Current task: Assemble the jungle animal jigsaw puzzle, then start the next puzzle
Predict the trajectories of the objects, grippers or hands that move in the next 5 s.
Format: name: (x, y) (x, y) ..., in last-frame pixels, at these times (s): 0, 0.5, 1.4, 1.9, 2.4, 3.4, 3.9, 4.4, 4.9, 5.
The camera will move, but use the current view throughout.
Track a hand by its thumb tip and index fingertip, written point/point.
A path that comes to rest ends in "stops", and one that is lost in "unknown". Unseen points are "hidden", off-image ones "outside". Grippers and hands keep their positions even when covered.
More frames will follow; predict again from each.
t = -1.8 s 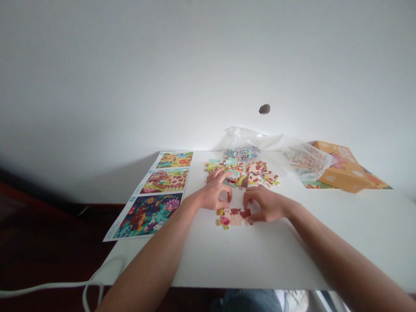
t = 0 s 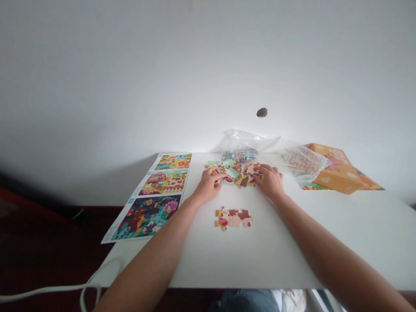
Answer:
green and brown puzzle piece: hidden hidden hidden hidden hidden (245, 182) (244, 183) (244, 183) (236, 185) (235, 185)
left hand: (219, 183)/(227, 176) (215, 179)/(218, 169) (214, 170)/(213, 165) (204, 164)/(203, 161) (225, 184)/(228, 173) (219, 180)/(222, 173) (227, 186)/(229, 176) (221, 181)/(222, 172) (230, 187)/(233, 183) (230, 186)/(232, 185)
right hand: (254, 175)/(253, 169) (240, 189)/(235, 180) (241, 187)/(237, 179) (241, 187)/(237, 179) (239, 191)/(235, 180) (243, 186)/(240, 182) (244, 189)/(240, 181) (245, 189)/(241, 180) (240, 193)/(234, 180) (240, 192)/(234, 179)

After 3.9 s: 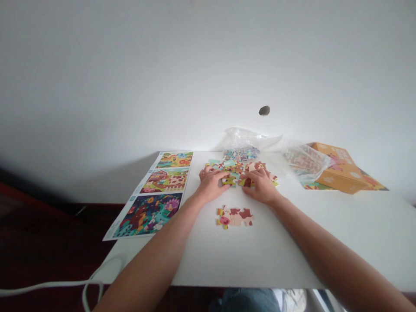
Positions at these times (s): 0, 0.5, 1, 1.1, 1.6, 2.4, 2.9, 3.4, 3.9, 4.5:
green and brown puzzle piece: (245, 182) (245, 182) (237, 184) (236, 184) (219, 174) hidden hidden hidden hidden hidden
left hand: (228, 184)/(230, 174) (222, 180)/(223, 171) (231, 186)/(234, 181) (232, 184)/(233, 183) (219, 173)/(221, 172) (231, 189)/(232, 187) (231, 186)/(236, 186) (219, 176)/(226, 176) (223, 181)/(229, 178) (225, 184)/(231, 178)
right hand: (245, 188)/(242, 179) (246, 188)/(242, 178) (241, 191)/(235, 179) (241, 191)/(236, 178) (256, 180)/(251, 172) (250, 185)/(246, 179) (239, 191)/(237, 180) (265, 178)/(270, 170) (267, 177)/(270, 169) (264, 177)/(267, 168)

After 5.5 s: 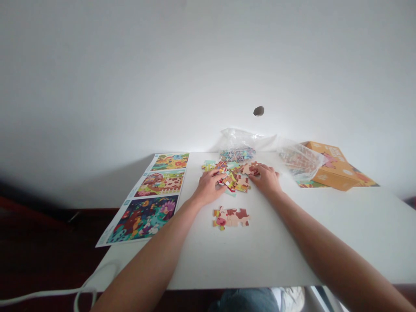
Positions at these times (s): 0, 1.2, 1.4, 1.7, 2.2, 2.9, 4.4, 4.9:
pink and brown spotted puzzle piece: (249, 169) (246, 168) (238, 178) (238, 180) (233, 179) (235, 178) (235, 178) (240, 176)
left hand: (225, 185)/(226, 176) (229, 192)/(234, 184) (226, 188)/(230, 171) (228, 189)/(233, 183) (227, 188)/(231, 178) (230, 187)/(233, 169) (231, 181)/(231, 172) (228, 179)/(228, 168)
right hand: (251, 175)/(251, 170) (246, 175)/(249, 170) (239, 184)/(240, 176) (240, 186)/(239, 174) (243, 180)/(245, 170) (239, 179)/(237, 172) (236, 189)/(236, 170) (239, 185)/(241, 167)

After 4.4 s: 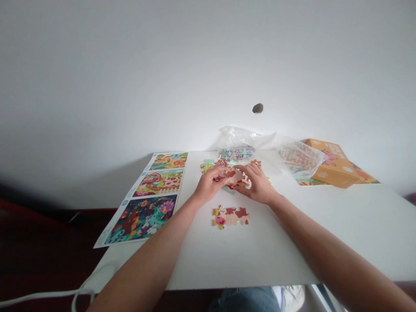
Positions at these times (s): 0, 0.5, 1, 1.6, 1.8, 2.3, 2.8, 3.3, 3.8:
joined cow puzzle section: (230, 217) (230, 217) (230, 217) (219, 211) stops
pink and brown spotted puzzle piece: (235, 177) (239, 175) (249, 168) (242, 208) stops
left hand: (230, 179)/(230, 170) (227, 178)/(227, 167) (236, 214)/(238, 216) (228, 205)/(229, 205) (228, 205)/(229, 205) (227, 206)/(224, 209) (228, 207)/(231, 209) (227, 206)/(232, 209) (230, 208)/(233, 210)
right hand: (236, 187)/(235, 168) (238, 184)/(240, 165) (244, 176)/(251, 160) (246, 221)/(239, 200) (245, 224)/(239, 201) (246, 219)/(241, 201) stops

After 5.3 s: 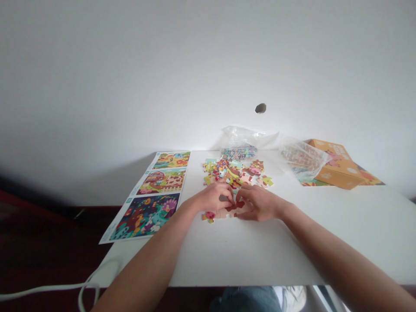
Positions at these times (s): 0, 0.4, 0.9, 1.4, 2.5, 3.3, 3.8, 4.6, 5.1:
pink and brown spotted puzzle piece: (243, 208) (243, 208) (243, 207) (243, 207) (242, 207) (242, 207) (243, 207) (244, 208) (261, 177)
right hand: (239, 217)/(239, 205) (238, 216)/(239, 205) (238, 217)/(240, 206) (240, 217)/(239, 206) (238, 216)/(240, 207) (239, 216)/(240, 207) (239, 217)/(239, 206) (243, 215)/(242, 206) (256, 181)/(255, 173)

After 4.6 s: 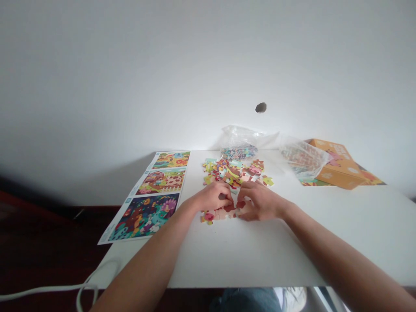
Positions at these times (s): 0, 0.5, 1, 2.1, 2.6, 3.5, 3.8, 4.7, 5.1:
pink and brown spotted puzzle piece: (244, 208) (261, 177) hidden hidden hidden (265, 182) stops
pink, brown and yellow puzzle piece: hidden (247, 176) (245, 177) (240, 183) (241, 183) (243, 211) stops
left hand: (231, 203)/(231, 205) (234, 205)/(234, 207) (229, 182)/(231, 179) (237, 186)/(237, 185) (234, 181)/(235, 181) (233, 205)/(234, 206) stops
right hand: (243, 215)/(242, 206) (256, 182)/(255, 173) (246, 185)/(245, 172) (243, 180)/(239, 177) (243, 191)/(239, 173) (247, 223)/(242, 207) (248, 225)/(243, 206) (241, 223)/(242, 209) (239, 221)/(241, 208)

